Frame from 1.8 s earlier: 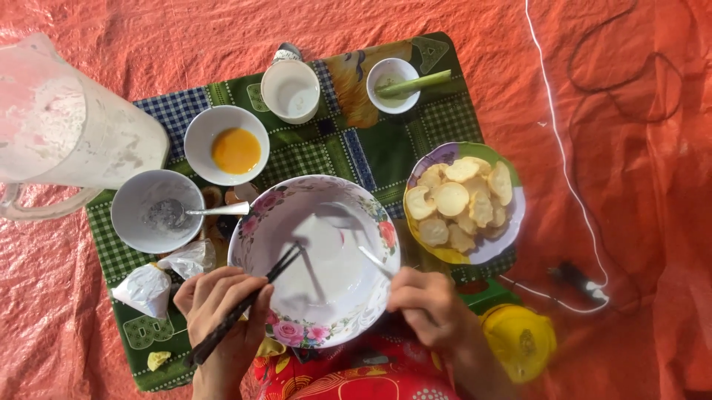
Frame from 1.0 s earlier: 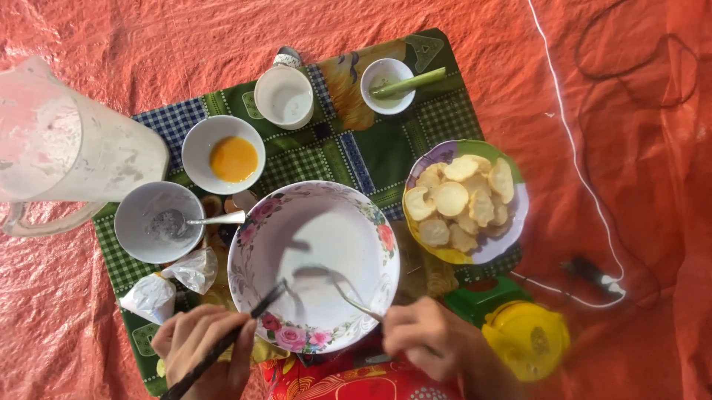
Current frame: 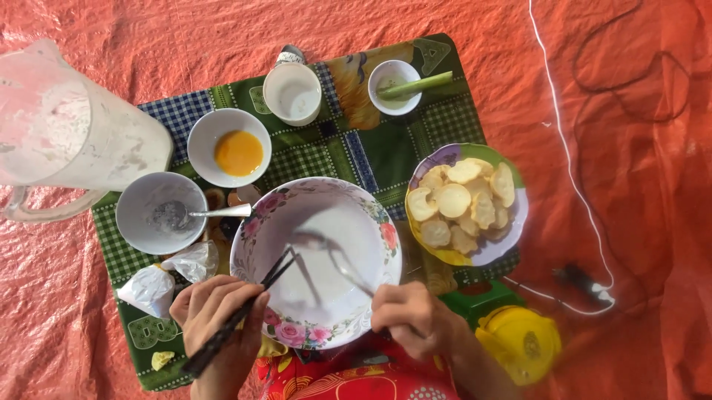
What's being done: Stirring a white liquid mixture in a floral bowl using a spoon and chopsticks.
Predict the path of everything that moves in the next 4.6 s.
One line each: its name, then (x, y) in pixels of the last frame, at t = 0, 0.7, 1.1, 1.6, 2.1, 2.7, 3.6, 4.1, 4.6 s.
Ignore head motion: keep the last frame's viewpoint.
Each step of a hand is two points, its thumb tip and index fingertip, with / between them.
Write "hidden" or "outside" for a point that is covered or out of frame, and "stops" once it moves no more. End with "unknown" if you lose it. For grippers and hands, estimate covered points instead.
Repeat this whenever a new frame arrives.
pair of black chopsticks: (241, 312) (242, 305) (245, 315) (257, 317) (264, 316) (243, 323) (198, 351) (195, 361) (216, 335)
long metal spoon: (349, 277) (381, 263) (390, 280) (389, 295) (387, 285) (384, 274) (340, 306) (324, 296) (339, 275)
left hand: (267, 290)/(264, 293) (263, 291)/(261, 282) (265, 302)/(267, 296) (277, 300)/(276, 295) (281, 300)/(284, 299) (268, 306)/(262, 296) (230, 320)/(230, 315) (227, 332)/(226, 324) (242, 310)/(239, 305)
right hand: (392, 316)/(381, 330) (415, 302)/(401, 301) (421, 299)/(434, 313) (416, 313)/(425, 328) unknown

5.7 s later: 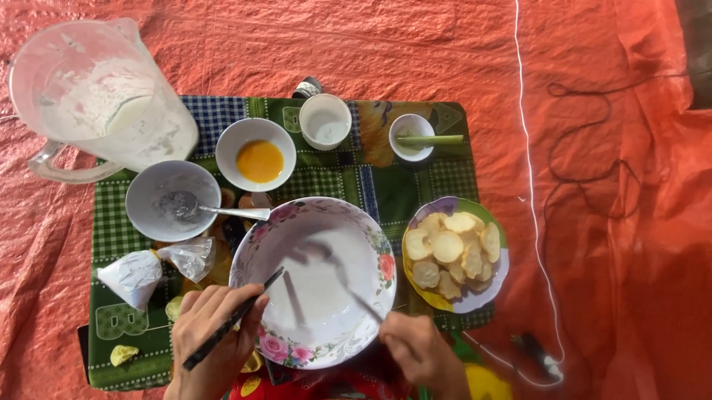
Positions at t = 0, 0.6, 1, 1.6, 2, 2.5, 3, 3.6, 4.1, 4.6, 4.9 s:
pair of black chopsticks: (234, 318) (223, 315) (206, 337) (209, 335) (235, 323) (240, 312) (256, 290) (256, 285) (292, 303) (268, 330) (239, 303)
long metal spoon: (356, 297) (370, 322) (338, 288) (342, 283) (383, 305) (361, 301) (359, 282) (358, 291) (384, 286) (394, 312) (351, 297)
left hand: (264, 297)/(259, 293) (256, 296)/(254, 293) (244, 310)/(241, 309) (241, 313)/(241, 307) (272, 306)/(267, 302) (273, 290)/(267, 288) (284, 272)/(278, 266) (284, 268)/(280, 264) (322, 293)/(316, 288) (300, 321)/(296, 312) (273, 283)/(268, 279)
right hand: (387, 335)/(389, 349) (410, 357)/(414, 373) (370, 325)/(372, 337) (372, 325)/(369, 336) (418, 350)/(420, 369) (392, 346)/(394, 358) (383, 324)/(382, 333) (386, 329)/(386, 340) (411, 326)/(409, 337) (425, 353)/(426, 365) (384, 335)/(384, 348)

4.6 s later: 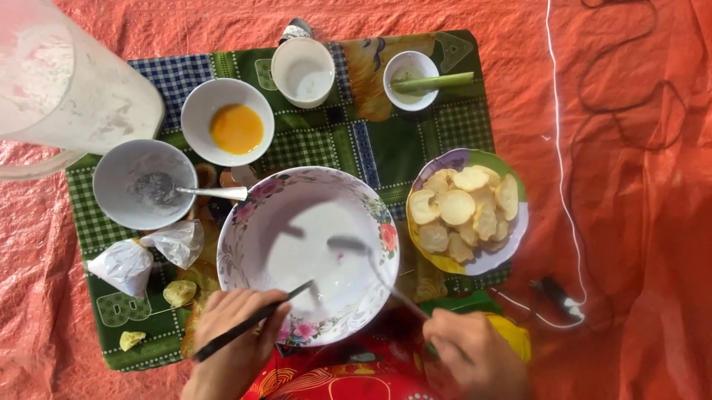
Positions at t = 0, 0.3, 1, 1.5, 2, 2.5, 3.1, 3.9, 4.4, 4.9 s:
pair of black chopsticks: (255, 319) (218, 295) (219, 320) (213, 308) (242, 294) (250, 298) (243, 298) (223, 329) (205, 305) (239, 287)
long metal spoon: (392, 290) (343, 277) (360, 297) (341, 284) (351, 275) (368, 267) (355, 270) (365, 305) (339, 281) (359, 252)
left hand: (289, 306)/(284, 297) (254, 269)/(249, 265) (263, 293)/(257, 286) (254, 277)/(247, 274) (272, 271)/(265, 264) (281, 281)/(272, 271) (274, 278)/(266, 272) (263, 301)/(256, 294) (246, 273)/(238, 269) (270, 261)/(264, 258)
right hand: (427, 333)/(428, 345) (381, 316)/(382, 329) (400, 334)/(404, 347) (382, 325)/(382, 337) (384, 314)/(383, 324) (397, 312)/(396, 321) (388, 313)/(385, 323) (403, 349)/(407, 358) (380, 322)/(379, 334) (395, 297)/(391, 312)

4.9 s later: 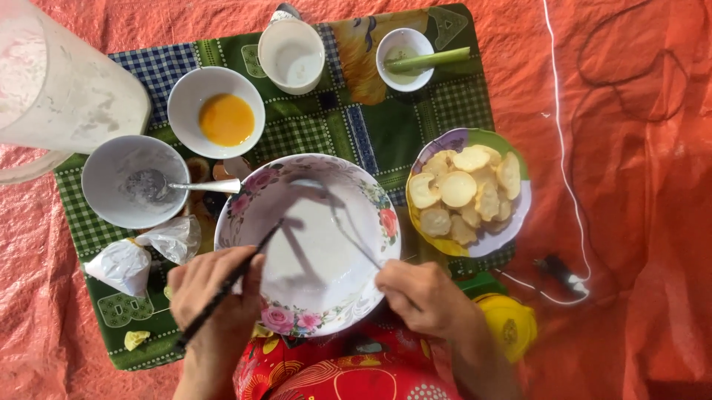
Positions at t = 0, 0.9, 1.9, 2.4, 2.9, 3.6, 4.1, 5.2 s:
pair of black chopsticks: (230, 283) (222, 327) (225, 295) (240, 312) (197, 333) (228, 306) (253, 278) (230, 285)
long metal spoon: (354, 241) (369, 295) (352, 262) (370, 253) (398, 278) (377, 258) (395, 251) (364, 270)
left hand: (262, 255)/(255, 253) (266, 300)/(259, 291) (258, 266)/(254, 264) (276, 282)/(270, 277) (235, 304)/(232, 303) (262, 276)/(259, 278) (283, 260)/(276, 258) (264, 258)/(263, 253)
right hand: (392, 286)/(388, 301) (415, 337)/(420, 348) (394, 298)/(386, 310) (397, 285)/(391, 296) (441, 324)/(437, 334) (414, 303)/(405, 310) (413, 310)/(421, 303) (406, 300)/(399, 310)

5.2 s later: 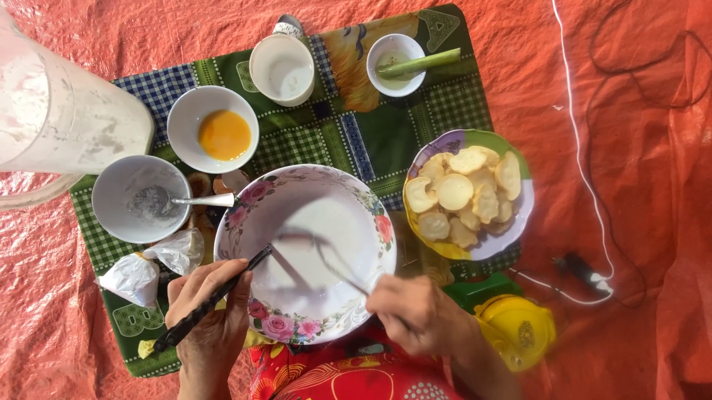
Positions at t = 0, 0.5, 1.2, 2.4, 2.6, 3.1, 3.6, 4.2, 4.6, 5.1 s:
pair of black chopsticks: (215, 298) (215, 301) (186, 335) (171, 313) (157, 323) (131, 349) (127, 350) (135, 344) stops
long metal spoon: (345, 279) (350, 289) (377, 299) (321, 272) (324, 300) (318, 294) (323, 297) (330, 306) (357, 277) (376, 266)
left hand: (248, 271)/(246, 266) (253, 274)/(251, 273) (219, 309)/(214, 306) (213, 304)/(212, 293) (206, 304)/(203, 298) (164, 325)/(163, 318) (151, 332)/(149, 323) (152, 331)/(150, 322) (145, 327)/(147, 321) (137, 336)/(136, 330)
right hand: (386, 308)/(380, 318) (397, 315)/(388, 323) (423, 325)/(410, 335) (359, 306)/(352, 314) (372, 330)/(364, 337) (350, 331)/(349, 337) (356, 334)/(349, 340) (376, 332)/(371, 349) (395, 329)/(396, 337) (417, 316)/(422, 328)

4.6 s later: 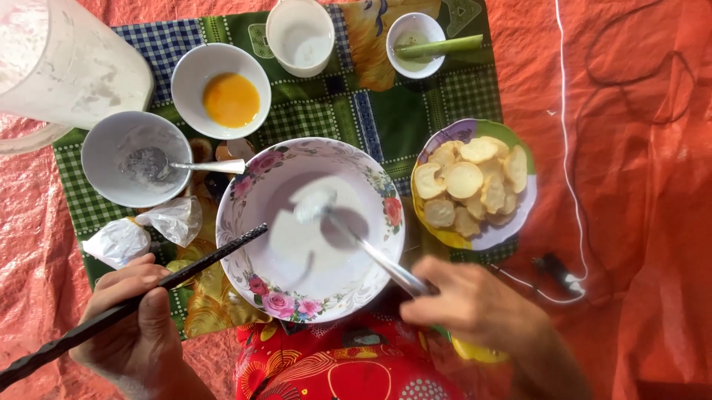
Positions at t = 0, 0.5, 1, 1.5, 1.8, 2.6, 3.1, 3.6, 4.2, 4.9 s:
pair of black chopsticks: (136, 301) (131, 306) (134, 308) (128, 315) (135, 317) (139, 310) (136, 307) (143, 302) (134, 301) (123, 299)
long metal spoon: (373, 252) (390, 244) (365, 218) (368, 234) (323, 214) (372, 243) (402, 253) (352, 300) (312, 295) (313, 301)
left hand: (154, 285)/(154, 281) (140, 297)/(137, 292) (146, 296)/(143, 293) (146, 301)/(142, 299) (144, 305)/(139, 304) (141, 302)/(136, 301) (137, 300)/(134, 299) (141, 297)/(140, 297) (134, 299)/(130, 294) (115, 300)/(116, 296)
right hand: (410, 306)/(410, 313) (431, 294)/(436, 306) (426, 254)/(408, 269) (416, 285)/(394, 292) (395, 244)/(369, 274) (429, 286)/(429, 298) (439, 286)/(426, 302) (398, 317)/(398, 337) (330, 319)/(347, 336) (341, 329)/(349, 341)

